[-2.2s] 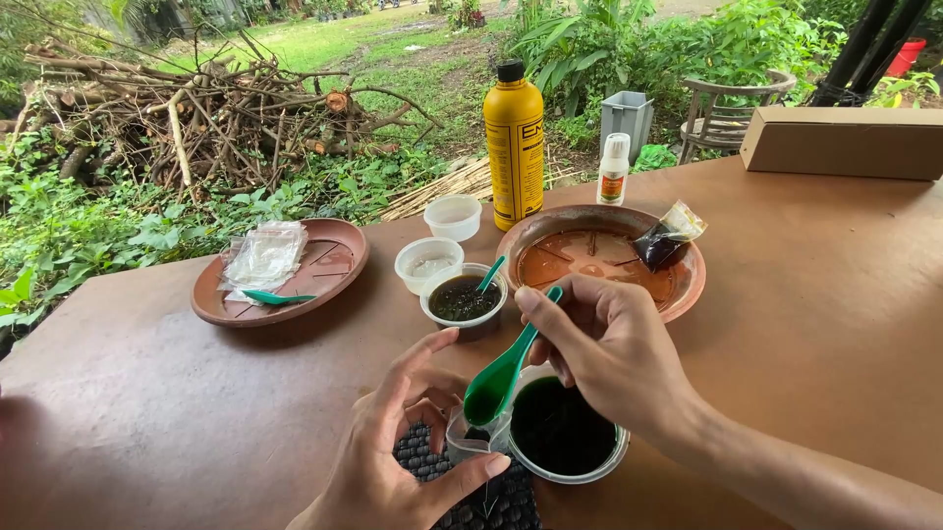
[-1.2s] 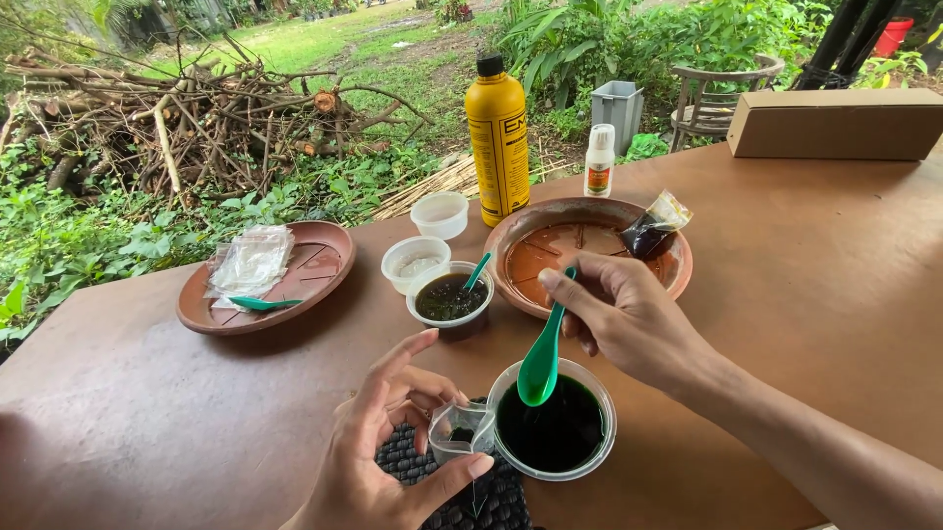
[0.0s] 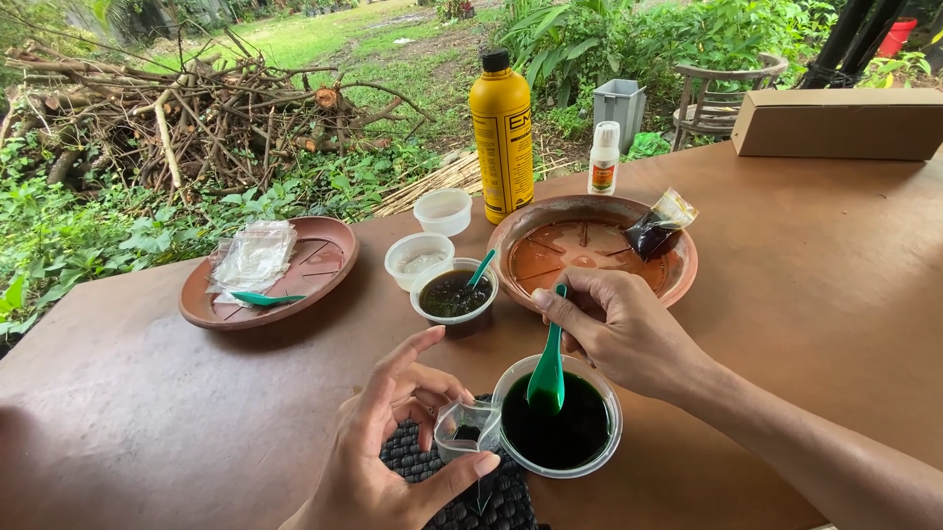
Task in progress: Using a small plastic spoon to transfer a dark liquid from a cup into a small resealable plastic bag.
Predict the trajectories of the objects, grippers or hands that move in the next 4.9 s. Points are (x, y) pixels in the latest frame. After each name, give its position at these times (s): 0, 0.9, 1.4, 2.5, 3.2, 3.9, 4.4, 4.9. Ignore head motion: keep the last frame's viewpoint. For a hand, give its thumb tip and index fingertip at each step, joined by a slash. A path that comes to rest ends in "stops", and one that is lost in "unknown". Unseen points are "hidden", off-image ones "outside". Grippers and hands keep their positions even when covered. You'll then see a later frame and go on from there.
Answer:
green plastic soup spoon: (550, 359) (547, 349) (501, 357) (490, 399) (517, 341) (534, 329) (551, 347) (549, 366)
left hand: (489, 458)/(438, 333) (487, 455)/(437, 331) (492, 452)/(438, 329) (505, 469)/(485, 413) (492, 447)/(478, 410) (483, 450)/(473, 411) (484, 457)/(475, 413) (482, 454)/(479, 417)
right hand: (536, 295)/(571, 334) (546, 278)/(567, 312) (518, 278)/(528, 318) (508, 379)/(513, 372) (557, 272)/(561, 315) (524, 251)/(550, 287) (542, 270)/(567, 306) (535, 289)/(554, 326)

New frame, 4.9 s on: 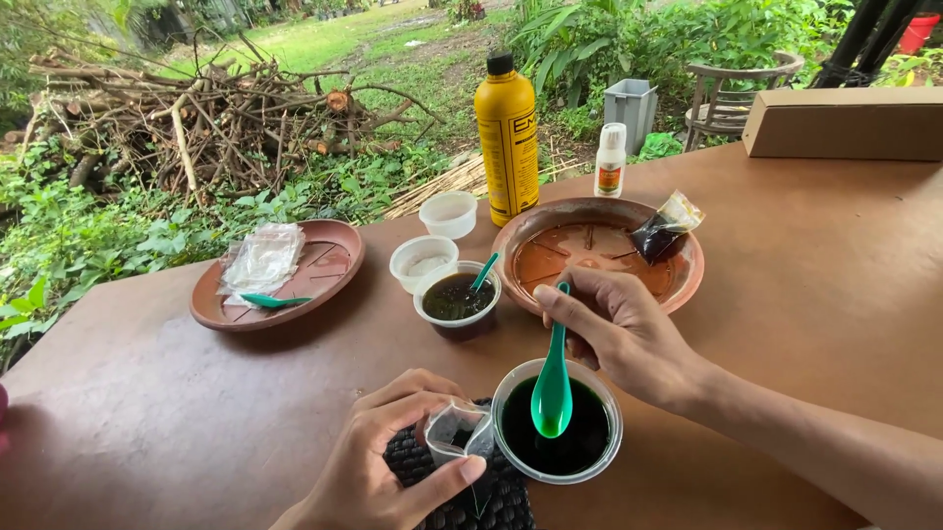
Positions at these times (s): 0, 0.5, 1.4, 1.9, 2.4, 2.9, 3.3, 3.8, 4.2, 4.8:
green plastic soup spoon: (554, 372) (553, 371) (551, 374) (551, 370) (541, 355) (504, 368) (481, 410) (541, 344) (549, 372) (551, 383)
right hand: (539, 295)/(559, 332) (535, 296)/(550, 333) (530, 302)/(549, 337) (534, 298)/(554, 328) (540, 283)/(559, 318) (518, 286)/(536, 335) (496, 393)/(502, 386) (560, 262)/(574, 307) (535, 298)/(554, 334) (530, 311)/(550, 345)

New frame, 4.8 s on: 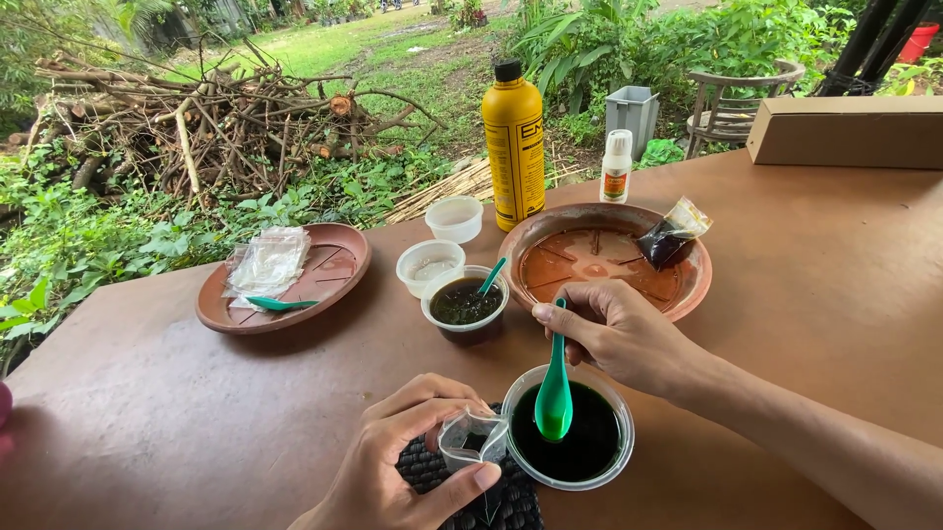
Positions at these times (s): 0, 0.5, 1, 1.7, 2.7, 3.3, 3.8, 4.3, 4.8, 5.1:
green plastic soup spoon: (556, 381) (552, 385) (553, 364) (505, 371) (556, 368) (555, 383) (556, 384) (555, 364) (514, 366) (496, 388)
right hand: (535, 310)/(555, 344) (533, 314)/(550, 347) (542, 293)/(565, 326) (521, 298)/(536, 336) (548, 292)/(568, 325) (535, 311)/(556, 347) (537, 311)/(556, 347) (546, 293)/(568, 329) (527, 290)/(542, 331) (508, 344)/(510, 357)

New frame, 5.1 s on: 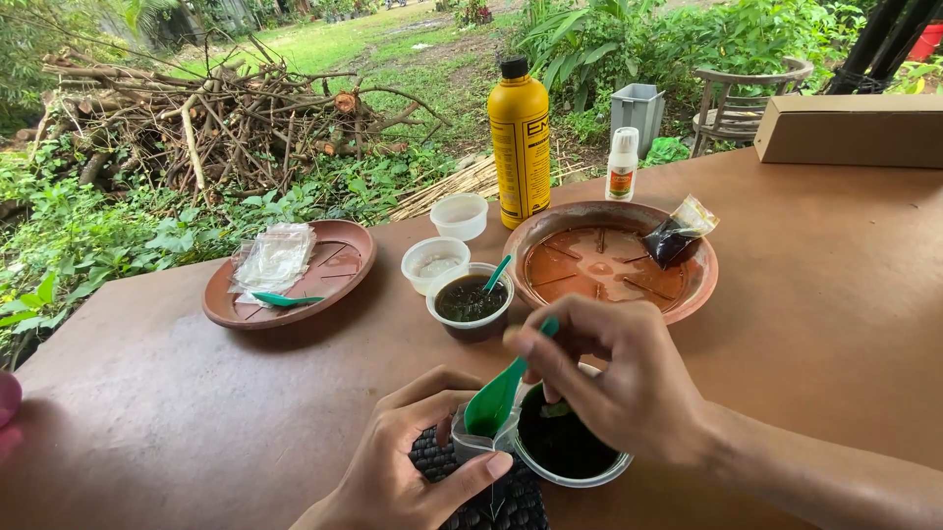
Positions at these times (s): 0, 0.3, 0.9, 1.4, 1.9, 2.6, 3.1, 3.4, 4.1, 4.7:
green plastic soup spoon: (502, 386) (508, 391) (569, 352) (566, 380) (565, 381) (560, 355) (516, 366) (506, 387) (563, 315) (570, 381)
left hand: (512, 453)/(510, 415) (509, 458)/(506, 412) (507, 459)/(504, 415) (507, 460)/(504, 416) (506, 462)/(505, 414) (508, 459)/(506, 416) (510, 453)/(508, 412) (508, 454)/(510, 406) (507, 468)/(495, 412) (495, 461)/(484, 415)
right hand: (514, 341)/(516, 355) (529, 370)/(531, 365) (562, 276)/(582, 317) (544, 309)/(565, 344) (542, 311)/(564, 348) (557, 285)/(569, 320) (532, 291)/(545, 328) (517, 346)/(520, 360) (581, 251)/(591, 287) (544, 321)/(579, 354)

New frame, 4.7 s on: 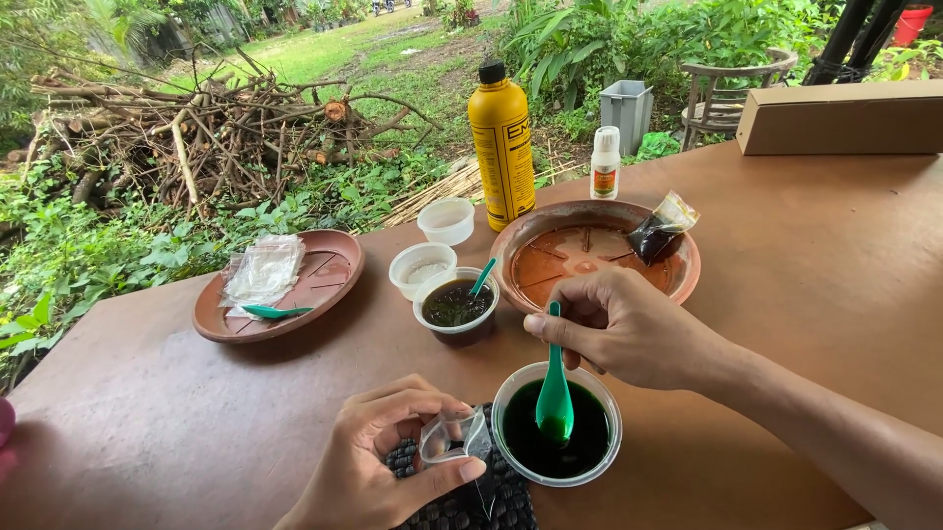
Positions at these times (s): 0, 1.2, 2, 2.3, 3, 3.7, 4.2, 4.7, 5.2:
green plastic soup spoon: (554, 383) (526, 343) stops
small clear resealable plastic bag: (454, 440) (456, 443) (444, 448) (450, 443) (450, 461) (439, 471) (430, 448) (432, 455) (421, 449)
left hand: (482, 466)/(471, 420) (482, 470)/(458, 356) (433, 479)/(426, 348) (445, 452)/(426, 343) (443, 450)/(426, 336) (423, 526)/(464, 366) (446, 492)/(478, 351) (470, 487)/(488, 364) (382, 483)/(480, 343)
right hand: (528, 324)/(564, 355) (484, 474)/(480, 433) (477, 446)/(453, 431) (478, 418)/(459, 397) (469, 435)/(450, 395) (462, 449)/(445, 405) (457, 425)/(443, 391) (454, 433)/(436, 395) (430, 476)/(436, 455)

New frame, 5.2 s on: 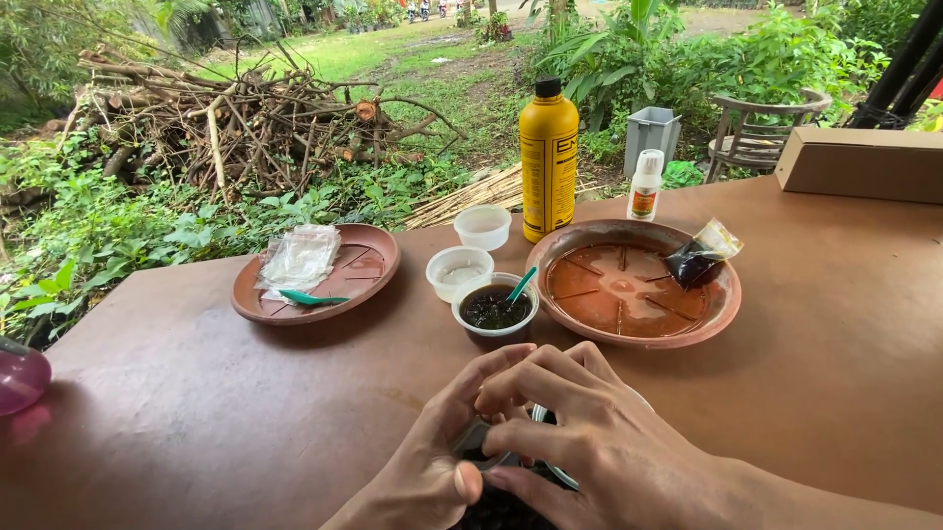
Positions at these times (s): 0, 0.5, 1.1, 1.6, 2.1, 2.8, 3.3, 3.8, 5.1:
green plastic soup spoon: (585, 356) (585, 356) (585, 356) (593, 389) (600, 391) (618, 356) (606, 376) (609, 366) (506, 426)
small clear resealable plastic bag: (479, 449) (477, 460) (488, 451) (501, 451) (501, 451) (503, 453) (503, 453) (504, 453) (505, 462)
left hand: (460, 477)/(535, 351) (439, 369)/(547, 386) (432, 360)/(545, 355) (445, 365)/(555, 358) (455, 369)/(554, 360) (458, 372)/(555, 361) (462, 374)/(556, 361) (460, 372)/(557, 359) (464, 367)/(550, 346)
right hand: (484, 478)/(488, 457) (480, 487)/(487, 488) (591, 315)/(592, 317) (572, 364)/(569, 373) (585, 386)/(583, 390) (625, 299)/(650, 334) (601, 322)/(615, 356) (613, 305)/(629, 337) (527, 423)/(529, 413)

